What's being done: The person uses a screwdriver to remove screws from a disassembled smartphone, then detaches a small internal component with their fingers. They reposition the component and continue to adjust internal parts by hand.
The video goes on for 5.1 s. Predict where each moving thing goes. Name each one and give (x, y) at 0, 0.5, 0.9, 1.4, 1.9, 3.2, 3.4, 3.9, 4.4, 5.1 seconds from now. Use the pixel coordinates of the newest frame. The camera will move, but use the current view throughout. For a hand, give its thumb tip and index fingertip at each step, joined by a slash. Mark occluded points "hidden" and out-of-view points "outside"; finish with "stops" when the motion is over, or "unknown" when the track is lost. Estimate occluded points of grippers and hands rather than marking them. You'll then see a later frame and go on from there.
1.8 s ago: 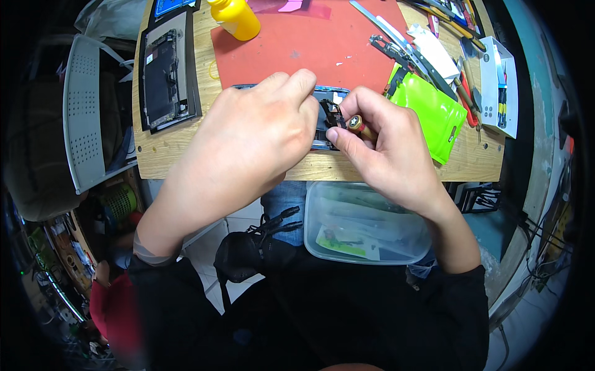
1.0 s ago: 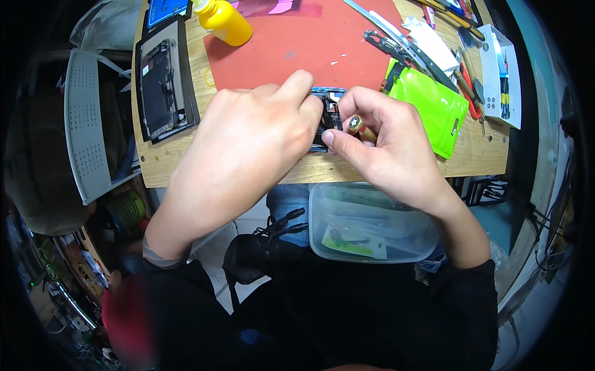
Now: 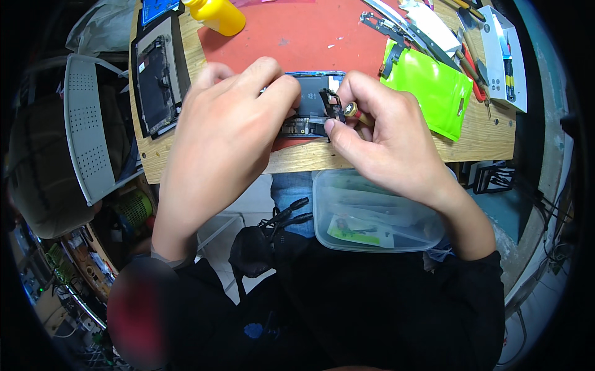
opened blue smartphone body: (294, 104) (293, 104) (294, 104) (287, 105) (293, 99) (302, 101) (305, 101) (310, 103) stops
gold-handled screwdriver: (359, 115) (359, 114) (351, 113) hidden hidden (395, 107) (392, 109) (384, 116) (380, 115) (382, 97)
black flex cable assembly: (332, 109) (331, 108) (328, 109) (303, 114) (322, 121) (352, 106) (350, 103) (348, 101) (348, 104) (353, 101)
left hand: (279, 112)/(284, 102) (274, 119)/(276, 114) (280, 123)/(278, 112) (281, 121)/(276, 117) (290, 124)/(282, 117) (293, 116)/(284, 113) (294, 118)/(284, 112) (298, 111)/(288, 101) (299, 101)/(288, 91) (296, 103)/(285, 93)
right hand: (332, 123)/(350, 115) (331, 121)/(348, 115) (328, 119)/(332, 97) (319, 110)/(311, 102) (319, 117)/(317, 110) (360, 120)/(367, 101) (358, 125)/(365, 103) (353, 132)/(357, 82) (347, 120)/(353, 89) (355, 103)/(360, 95)

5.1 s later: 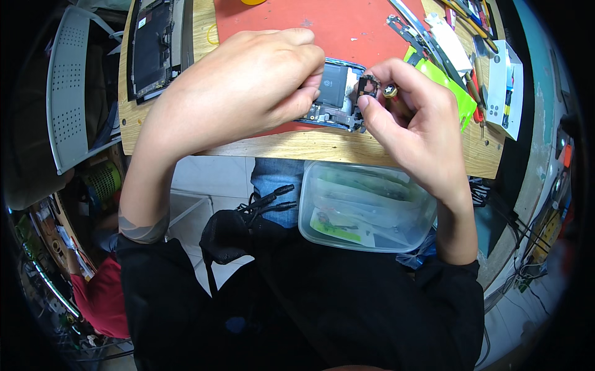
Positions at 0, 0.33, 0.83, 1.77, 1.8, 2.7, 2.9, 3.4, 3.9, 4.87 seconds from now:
opened blue smartphone body: (324, 91) (324, 91) (324, 91) (297, 87) stops
gold-handled screwdriver: (393, 98) (391, 102) (422, 110) hidden hidden hidden (479, 72) (463, 105) (431, 155) (407, 160)
black flex cable assembly: (363, 96) (369, 95) (398, 114) (419, 50) (418, 49) (427, 59) (449, 68) (499, 90) (393, 139) (375, 144)
black and silver flex cable assembly: (406, 32) (406, 32) (406, 32) (367, 19) (370, 18) (422, 36) (447, 43) (454, 38) stops
bright green plastic pouch: (440, 91) (440, 91) (440, 91) (426, 103) (427, 104) (423, 108) (426, 117) (432, 116) stops
long thin metal strip: (420, 30) (420, 30) (420, 30) (409, 19) (407, 17) (419, 26) stops
left hand: (306, 87)/(297, 75) (308, 86)/(299, 74) (308, 91)/(298, 78) (217, 88)/(209, 58) (218, 89)/(210, 58) (342, 137)/(344, 126) (345, 135)/(347, 124) (302, 86)/(302, 72) (332, 146)/(337, 131) (312, 139)/(309, 128)
right hand: (365, 99)/(371, 92) (368, 101)/(375, 92) (398, 107)/(402, 99) (416, 49)/(411, 16) (417, 54)/(412, 19) (430, 56)/(437, 54) (455, 62)/(457, 68) (505, 71)/(526, 52) (385, 151)/(394, 102) (367, 152)/(369, 138)

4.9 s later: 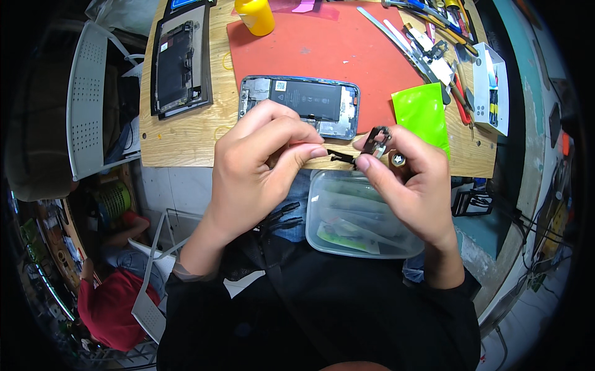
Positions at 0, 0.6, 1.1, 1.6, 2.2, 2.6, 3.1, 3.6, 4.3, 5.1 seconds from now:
opened blue smartphone body: (299, 106) (299, 106) (304, 106) (306, 107) (306, 109) (306, 106) (314, 106) (308, 107) (297, 107) (297, 107)
gold-handled screwdriver: (399, 163) (387, 118) (384, 124) (378, 129) (376, 114) (365, 140) (364, 146) (362, 145) (403, 131) (388, 148)
black flex cable assembly: (368, 150) (360, 110) (363, 111) (366, 115) (362, 113) (357, 120) (355, 128) (348, 124) (364, 123) (361, 122)
left hand: (313, 150)/(311, 139) (306, 121)/(298, 115) (306, 116)/(302, 110) (309, 114)/(302, 109) (308, 115)/(303, 108) (287, 111)/(288, 105) (310, 117)/(316, 109) (312, 117)/(314, 106) (277, 142)/(268, 98) (308, 125)/(306, 119)
right hand: (363, 160)/(364, 147) (363, 118)/(361, 98) (358, 124)/(358, 89) (347, 129)/(352, 96) (342, 120)/(354, 102) (342, 126)/(351, 117) (343, 123)/(344, 117) (336, 121)/(339, 111) (364, 112)/(374, 106) (346, 121)/(355, 114)

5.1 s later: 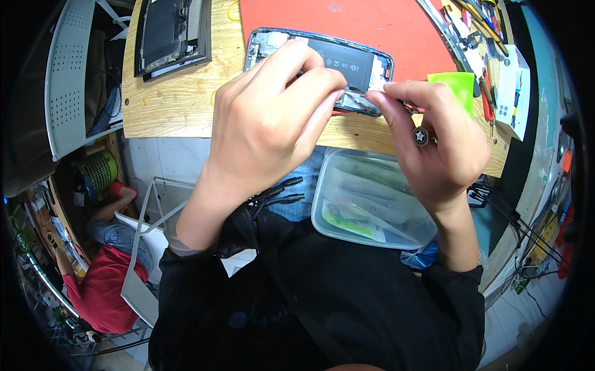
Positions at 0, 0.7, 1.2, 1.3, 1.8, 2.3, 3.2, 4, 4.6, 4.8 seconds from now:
gold-handled screwdriver: (423, 135) (417, 133) (418, 127) (412, 129) (405, 142) (403, 122) (389, 104) (381, 79) (390, 75) (400, 83)
black flex cable assembly: (395, 100) (368, 96) (377, 96) (374, 103) (375, 115) (382, 101) (381, 101) (379, 91) (383, 95) (388, 102)
bright green plastic pouch: (449, 107) (449, 107) (449, 107) (449, 107) (449, 107) (449, 107) (449, 107) (449, 107) (454, 115) (453, 130)
left hand: (329, 94)/(329, 86) (324, 85)/(321, 80) (314, 85)/(318, 74) (313, 88)/(316, 74) (311, 89)/(322, 78) (312, 88)/(323, 77) (320, 87)/(325, 78) (322, 86)/(328, 77) (329, 86)/(331, 79) (331, 89)/(334, 81)
right hand: (376, 95)/(392, 90) (364, 100)/(371, 74) (382, 103)/(380, 86) (388, 111)/(379, 97) (397, 124)/(384, 111) (392, 106)/(389, 93) (368, 93)/(374, 87) (365, 81)/(373, 75) (368, 83)/(377, 78) (367, 89)/(382, 89)

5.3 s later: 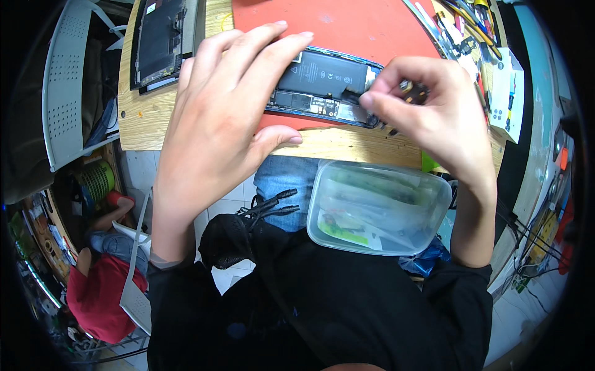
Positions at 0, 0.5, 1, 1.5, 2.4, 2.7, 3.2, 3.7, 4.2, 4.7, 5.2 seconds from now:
opened blue smartphone body: (314, 83) (313, 92) (328, 25) (304, 14) (313, 21) (318, 25) (324, 20) (332, 21) (343, 20) stops
gold-handled screwdriver: (409, 89) (409, 34) (402, 31) stops
black flex cable assembly: (386, 109) (401, 40) (415, 100) (357, 104) (364, 87) (387, 72) (364, 88) (352, 82) (367, 100) (369, 104) (361, 102)
right hand: (373, 98)/(383, 96) (380, 24)/(387, 18) (395, 88)/(390, 73) (344, 81)/(346, 75) (366, 66)/(372, 55) (377, 38)/(371, 29) (365, 66)/(344, 45) (356, 66)/(361, 55) (364, 71)/(367, 67) (365, 80)/(371, 76) (365, 80)/(370, 75)

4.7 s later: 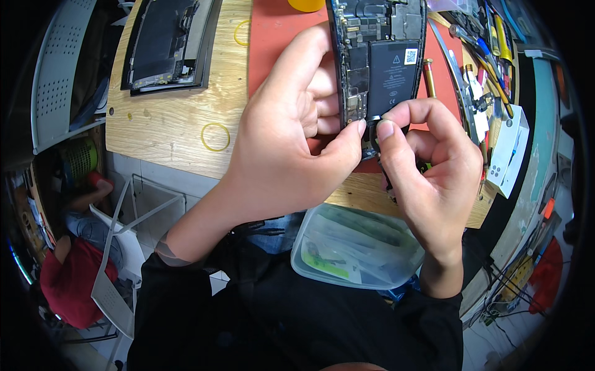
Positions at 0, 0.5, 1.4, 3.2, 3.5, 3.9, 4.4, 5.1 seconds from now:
opened blue smartphone body: (377, 63) (375, 64) (363, 50) (365, 44) (369, 47) hidden hidden hidden
black flex cable assembly: (379, 153) (373, 150) (387, 154) (379, 136) (361, 151) (370, 143) stops
left hand: (361, 130)/(355, 25) (361, 130)/(353, 29) (355, 122)/(324, 5) (343, 117)/(309, 5) (346, 116)/(308, 3) unknown
right hand: (382, 128)/(388, 124) (381, 128)/(388, 123) (381, 130)/(392, 122) (373, 112)/(383, 110) (376, 109)/(387, 107) (374, 101)/(383, 101) (372, 99)/(385, 98) (366, 97)/(380, 94)

